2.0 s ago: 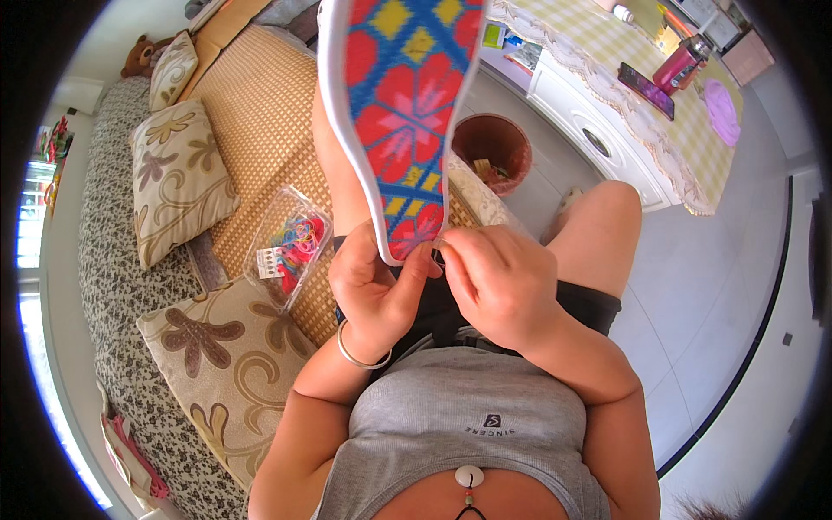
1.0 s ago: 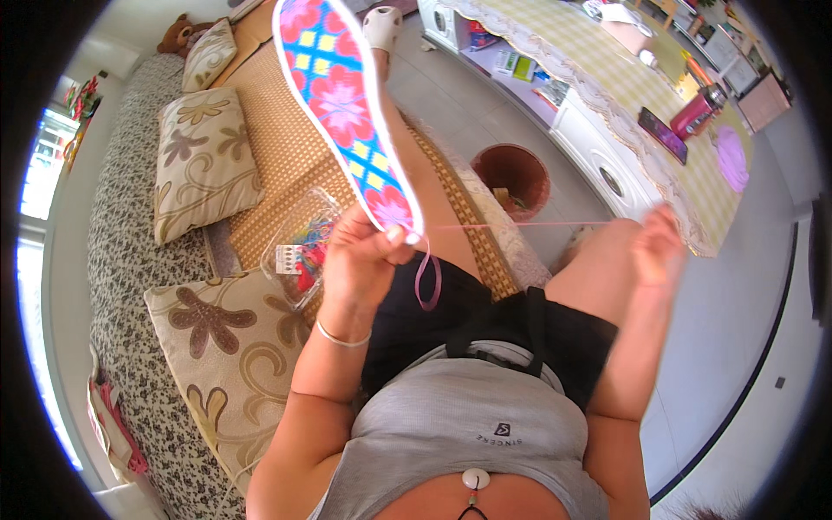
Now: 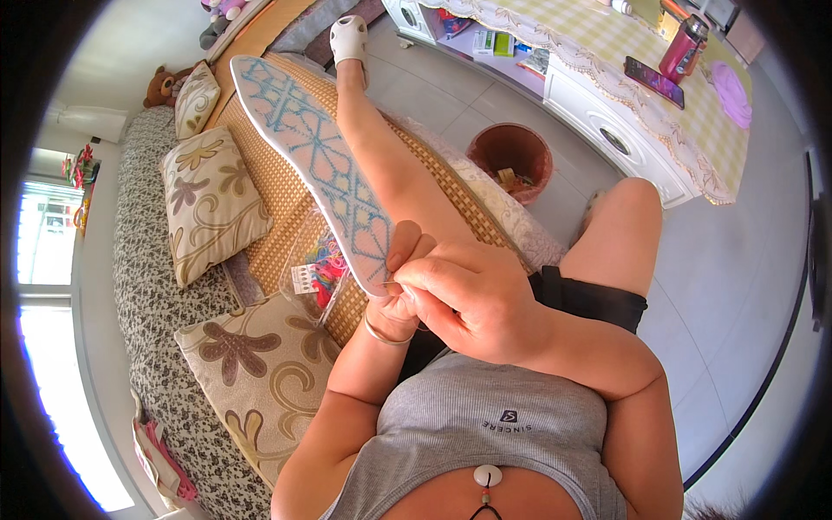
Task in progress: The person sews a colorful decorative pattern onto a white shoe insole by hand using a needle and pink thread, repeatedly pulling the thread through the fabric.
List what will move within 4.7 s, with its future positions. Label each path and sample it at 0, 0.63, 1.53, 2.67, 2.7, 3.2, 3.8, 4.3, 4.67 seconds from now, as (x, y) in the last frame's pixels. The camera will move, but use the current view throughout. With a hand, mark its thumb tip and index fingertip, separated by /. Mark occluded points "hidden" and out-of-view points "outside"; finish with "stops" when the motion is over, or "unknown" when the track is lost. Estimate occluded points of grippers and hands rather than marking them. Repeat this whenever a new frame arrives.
colorful embroidered shoe insole: (325, 162) (326, 162) (332, 164) (421, 122) (421, 123) (328, 120) (335, 114) (338, 119) (341, 119)
needle with pink thread: (393, 282) (390, 283) (394, 284) (451, 303) (451, 303) (528, 206) (466, 231) (447, 235) (447, 236)
left hand: (392, 286)/(393, 272) (385, 292)/(389, 267) (392, 296)/(394, 270) (440, 257)/(440, 243) (440, 257)/(440, 241) (373, 215)/(367, 207) (414, 231)/(406, 215) (419, 241)/(408, 221) (421, 243)/(411, 222)
right hand: (417, 288)/(408, 279) (419, 289)/(408, 280) (423, 288)/(413, 281) (477, 251)/(468, 247) (477, 251)/(467, 247) (739, 229)/(744, 230) (490, 239)/(488, 228) (472, 249)/(466, 235) (474, 253)/(466, 237)

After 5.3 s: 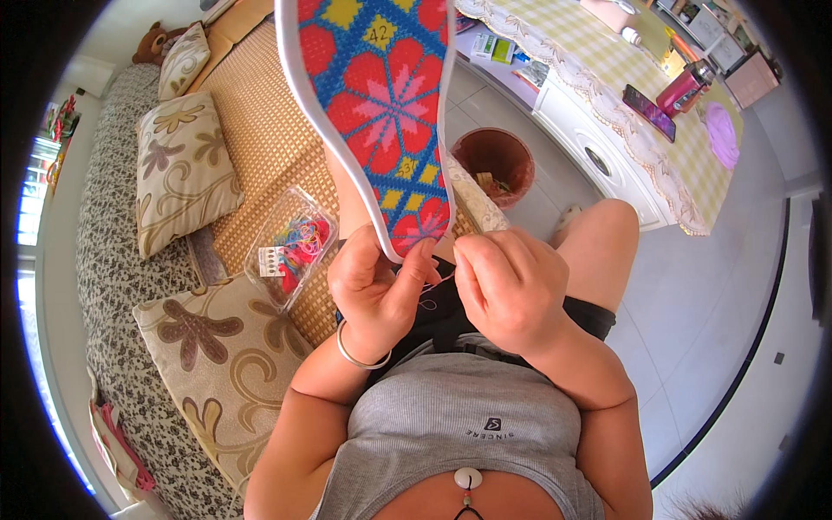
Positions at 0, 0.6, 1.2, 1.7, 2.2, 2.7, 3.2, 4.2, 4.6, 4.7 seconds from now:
colorful embroidered shoe insole: (386, 107) (380, 134) (317, 111) (318, 135) (322, 134) (419, 104) (350, 93) (365, 89) (378, 91) (393, 102)
needle with pink thread: (442, 276) (441, 294) (419, 286) (390, 275) (388, 275) (443, 295) (495, 228) (435, 249) stops
left hand: (427, 244)/(419, 241) (445, 266)/(448, 237) (343, 231)/(353, 228) (362, 277)/(376, 267) (366, 273)/(378, 264) (424, 244)/(432, 222) (377, 215)/(371, 196) (408, 240)/(400, 216) (413, 242)/(405, 229) (418, 242)/(408, 241)
right hand: (463, 260)/(466, 245) (508, 198)/(497, 195) (660, 197)/(658, 181) (422, 278)/(419, 273) (420, 279)/(417, 271) (460, 256)/(454, 248) (663, 245)/(667, 226) (458, 260)/(458, 245) (458, 264)/(458, 247) (456, 268)/(458, 252)

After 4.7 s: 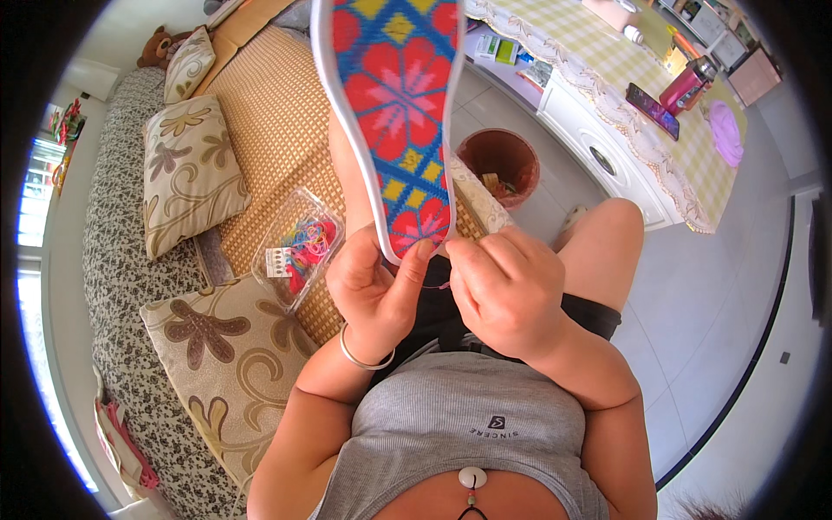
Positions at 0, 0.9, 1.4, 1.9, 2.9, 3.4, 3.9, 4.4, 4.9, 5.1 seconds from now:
colorful embroidered shoe insole: (397, 104) (378, 108) (372, 145) (248, 143) (318, 136) (336, 127) (393, 106) (319, 99) (334, 104) (365, 102)
needle with pink thread: (441, 252) (445, 268) (476, 302) (541, 225) (378, 268) (390, 267) (437, 291) (494, 212) (461, 223) (447, 228)
left hand: (423, 240)/(413, 240) (416, 240)/(407, 219) (442, 269)/(444, 248) (305, 227)/(304, 226) (343, 265)/(376, 264) (375, 253)/(383, 261) (417, 241)/(423, 219) (355, 210)/(349, 202) (385, 219)/(387, 213) (410, 232)/(414, 225)
right hand: (460, 265)/(462, 249) (469, 237)/(478, 229) (506, 186)/(498, 184) (683, 200)/(683, 183) (409, 270)/(405, 264) (420, 270)/(414, 262) (451, 247)/(448, 237) (682, 211)/(678, 193) (582, 205)/(586, 193) (477, 246)/(474, 234)

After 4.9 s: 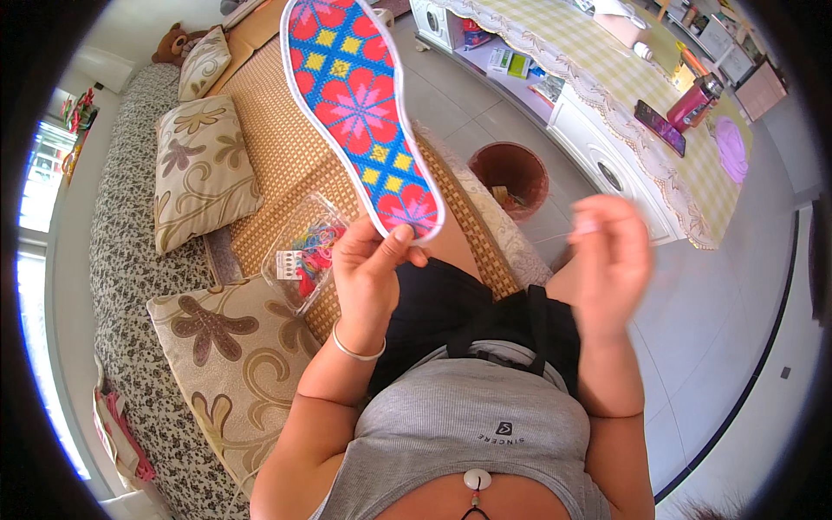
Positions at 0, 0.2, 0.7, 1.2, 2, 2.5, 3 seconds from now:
colorful embroidered shoe insole: (359, 112) (390, 111) (397, 111) (431, 126) (438, 114) (417, 129) (240, 144)
needle with pink thread: (478, 233) (465, 237) (464, 252) (455, 272) (463, 299) (462, 297) hidden
left hand: (403, 226)/(405, 220) (428, 239)/(432, 233) (434, 246)/(435, 239) (443, 253)/(438, 250) (442, 252)/(454, 244) (451, 259)/(464, 247) (292, 208)/(297, 204)
right hand: (592, 219)/(597, 209) (492, 255)/(491, 244) (481, 264)/(481, 252) (468, 265)/(476, 263) (485, 248)/(466, 254) (533, 206)/(524, 207) (718, 247)/(719, 244)

